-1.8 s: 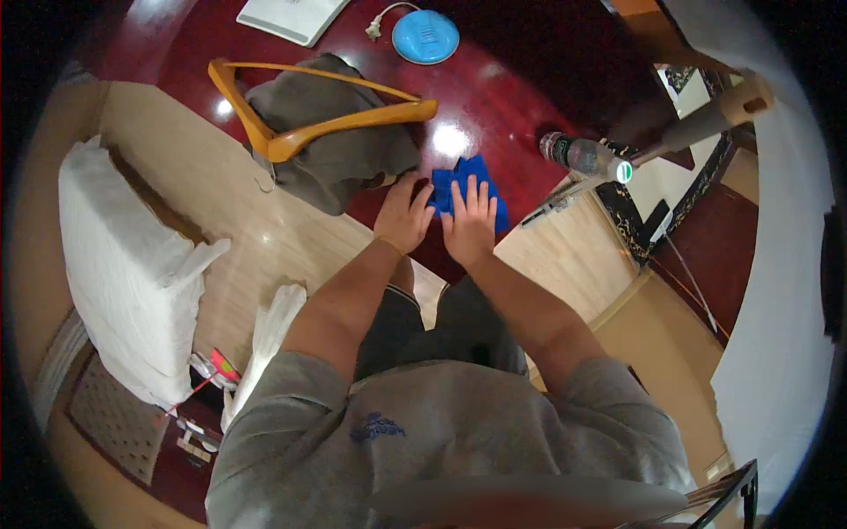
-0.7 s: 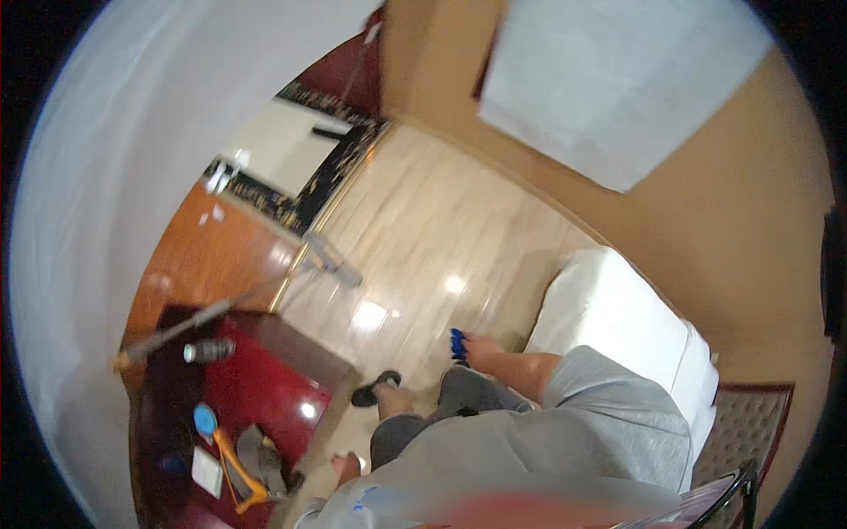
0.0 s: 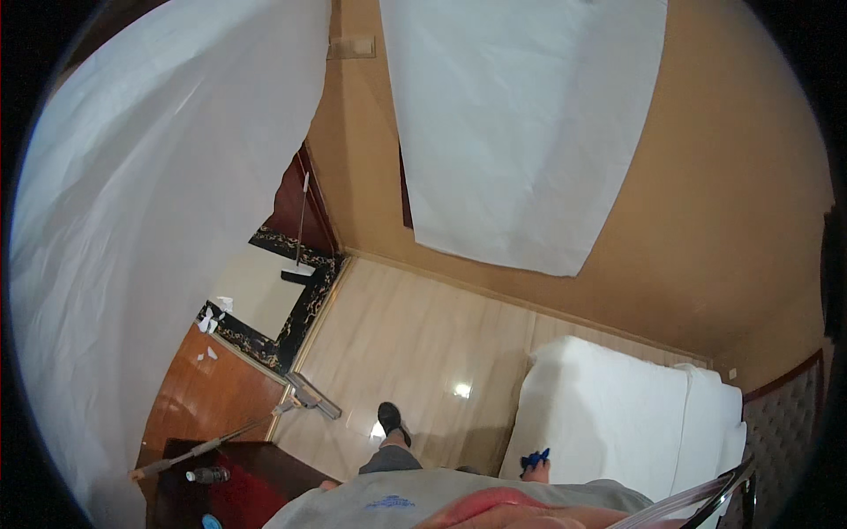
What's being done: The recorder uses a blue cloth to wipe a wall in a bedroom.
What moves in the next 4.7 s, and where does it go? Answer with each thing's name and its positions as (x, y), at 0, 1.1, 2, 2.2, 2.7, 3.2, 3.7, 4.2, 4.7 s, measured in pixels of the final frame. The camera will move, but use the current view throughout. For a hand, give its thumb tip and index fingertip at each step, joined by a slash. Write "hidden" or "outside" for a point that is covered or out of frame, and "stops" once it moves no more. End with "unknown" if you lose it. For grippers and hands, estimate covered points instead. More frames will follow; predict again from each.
blue cloth: (533, 460) (586, 341) (692, 211) (670, 163) (669, 177) (652, 153) (656, 159) (680, 170) (683, 187)
left hand: (350, 487)/(345, 489) (502, 334)/(497, 332) (586, 229)/(587, 233) (612, 212)/(614, 214) (645, 171)/(646, 151) (637, 156)/(632, 134) (635, 156)/(634, 137) (635, 156)/(633, 137) (640, 167)/(645, 148)
right hand: (529, 466)/(540, 458) (581, 350)/(592, 349) (694, 218)/(695, 209) (664, 165)/(677, 160) (657, 176)/(669, 166) (638, 158)/(653, 144) (643, 160)/(657, 151) (669, 161)/(685, 166) (673, 181)/(677, 179)

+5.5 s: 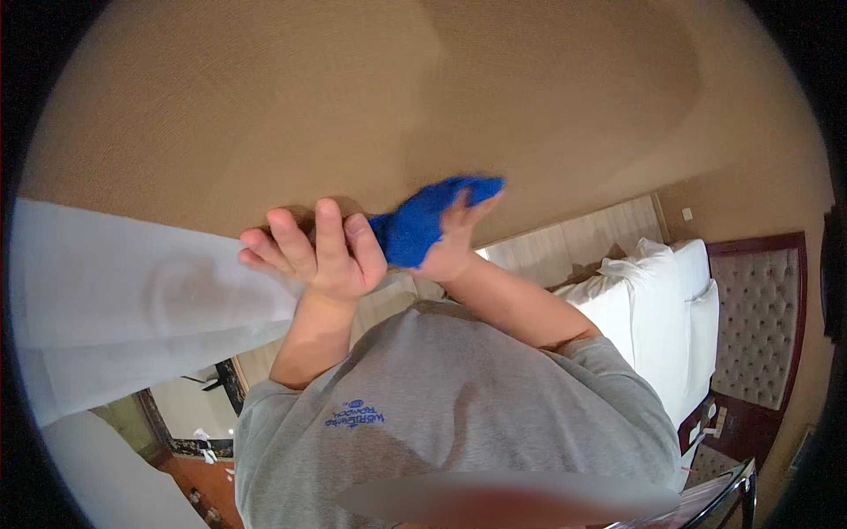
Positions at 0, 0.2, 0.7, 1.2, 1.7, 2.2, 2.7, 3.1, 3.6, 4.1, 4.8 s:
blue cloth: (426, 218) (460, 214) (436, 223) (499, 214) (593, 187) (497, 216) (469, 230) (541, 208) (533, 205) (449, 198) (400, 221)
right hand: (400, 236)/(412, 198) (436, 231)/(441, 197) (420, 242)/(440, 201) (469, 227)/(480, 182) (544, 196)/(544, 171) (484, 234)/(490, 203) (459, 247)/(461, 227) (502, 209)/(507, 192) (506, 212)/(540, 181) (421, 239)/(429, 178) (542, 221)/(546, 188)

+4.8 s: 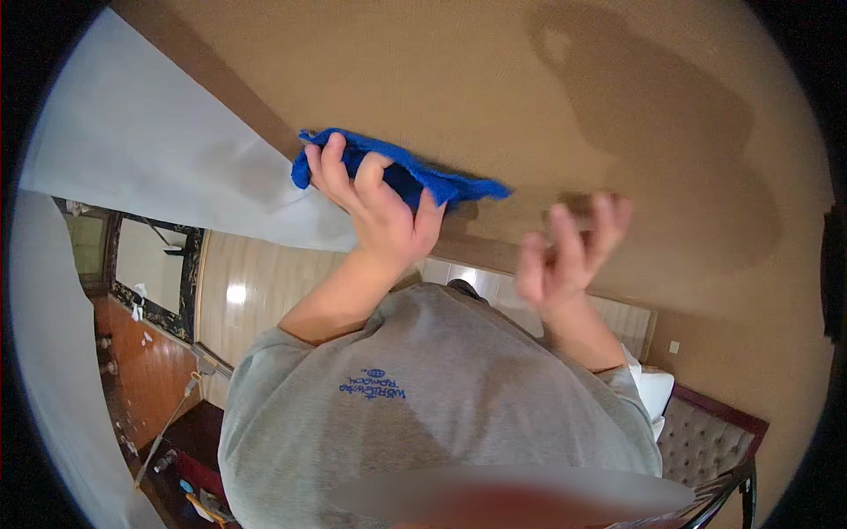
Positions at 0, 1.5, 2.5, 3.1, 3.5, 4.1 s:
blue cloth: (390, 167) (380, 162) (390, 158) (389, 178) (423, 185) (508, 213)
left hand: (444, 189)/(384, 146) (439, 182)/(401, 145) (425, 166)/(367, 133) (422, 185)/(377, 156) (458, 204)/(422, 169) (530, 221)/(530, 196)
right hand: (522, 242)/(539, 208) (573, 225)/(620, 216) (548, 234)/(563, 212) (556, 227)/(571, 209) (566, 236)/(591, 223) (609, 246)/(639, 235)

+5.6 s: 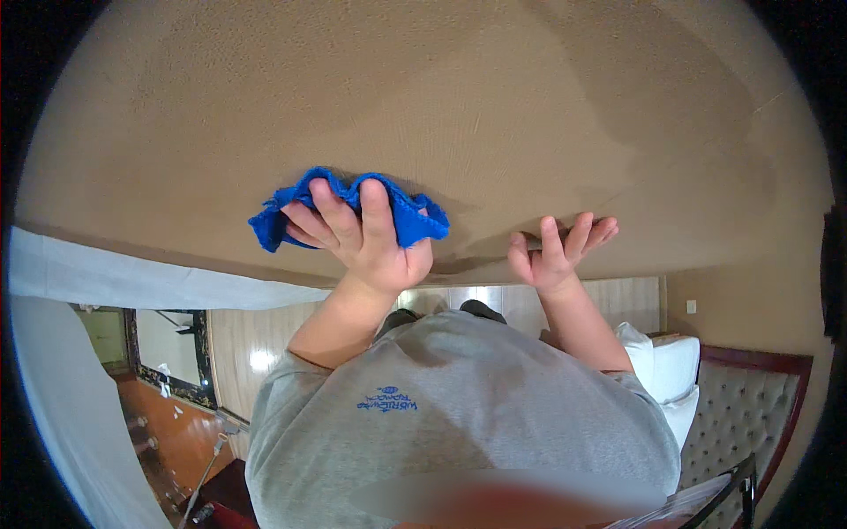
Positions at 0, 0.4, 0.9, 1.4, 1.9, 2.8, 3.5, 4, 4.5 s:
blue cloth: (348, 210) (387, 240) (373, 246) (402, 245) (441, 244) (463, 239) (440, 243) (452, 247) (460, 248)
left hand: (415, 218)/(369, 180) (434, 245)/(403, 219) (407, 247)/(388, 233) (445, 256)/(412, 227) (398, 266)/(377, 246) (378, 252)/(357, 242) (379, 248)/(359, 238) unknown
right hand: (525, 237)/(538, 215) (506, 247)/(526, 229) (478, 264)/(492, 251) (410, 282)/(419, 263) (437, 239)/(464, 227) (433, 235)/(449, 222) (417, 246)/(424, 229) (425, 246)/(435, 231) (434, 245)/(449, 229)

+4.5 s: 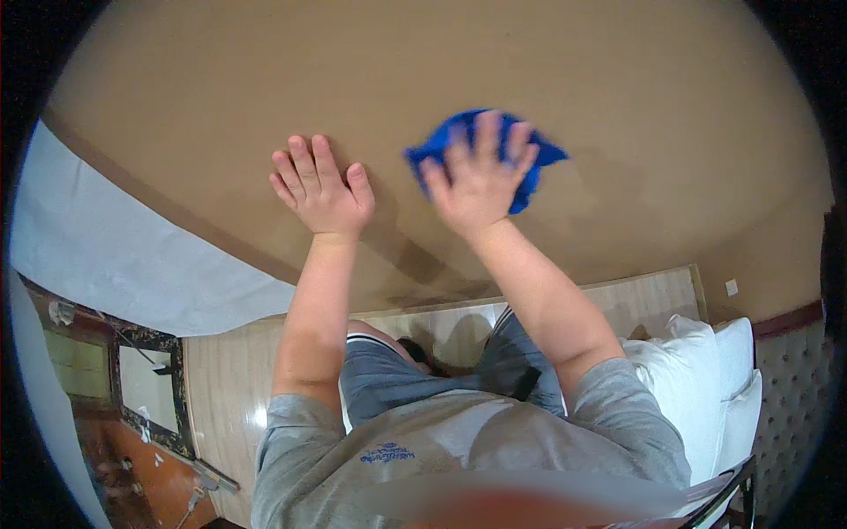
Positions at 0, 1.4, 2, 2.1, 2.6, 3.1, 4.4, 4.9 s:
blue cloth: (484, 157) (535, 195) (560, 190) (548, 191) (455, 167) (351, 149) (278, 209) (234, 188)
left hand: (353, 165)/(312, 134) (394, 167)/(354, 135) unknown
right hand: (443, 158)/(464, 124) (504, 186)/(547, 164) (530, 181)/(570, 163) (516, 175)/(559, 154) (421, 176)/(426, 130) (335, 210)/(318, 168) (447, 146)/(460, 105) (418, 160)/(445, 108)

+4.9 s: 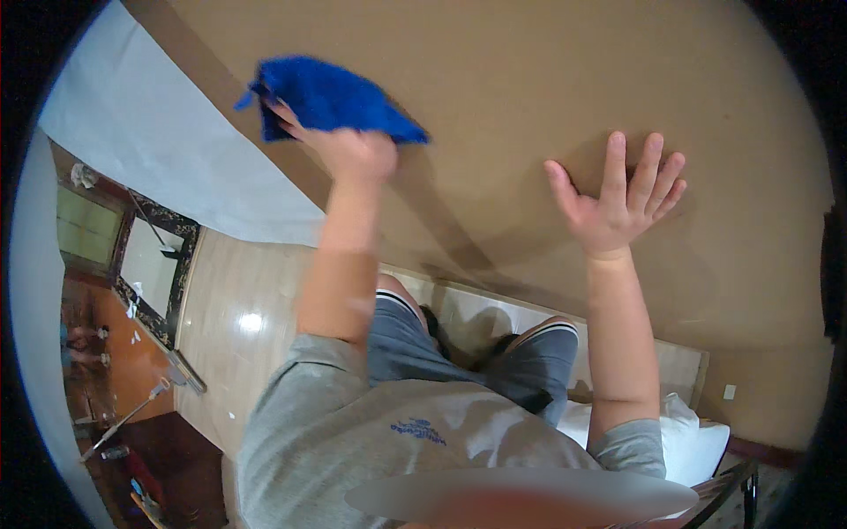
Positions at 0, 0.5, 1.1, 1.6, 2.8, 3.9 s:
blue cloth: (328, 101) (330, 82) (307, 113) (314, 143) (490, 140) (615, 217)
left hand: (372, 99)/(348, 71) (389, 87)/(319, 60) (349, 108)/(309, 93) (343, 144)/(334, 130) (528, 159)/(487, 97) (634, 222)/(617, 187)
right hand: (556, 162)/(611, 127) (555, 161)/(613, 126) (555, 161)/(610, 126) (549, 161)/(597, 119) (625, 229)/(656, 206) (722, 262)/(748, 245)

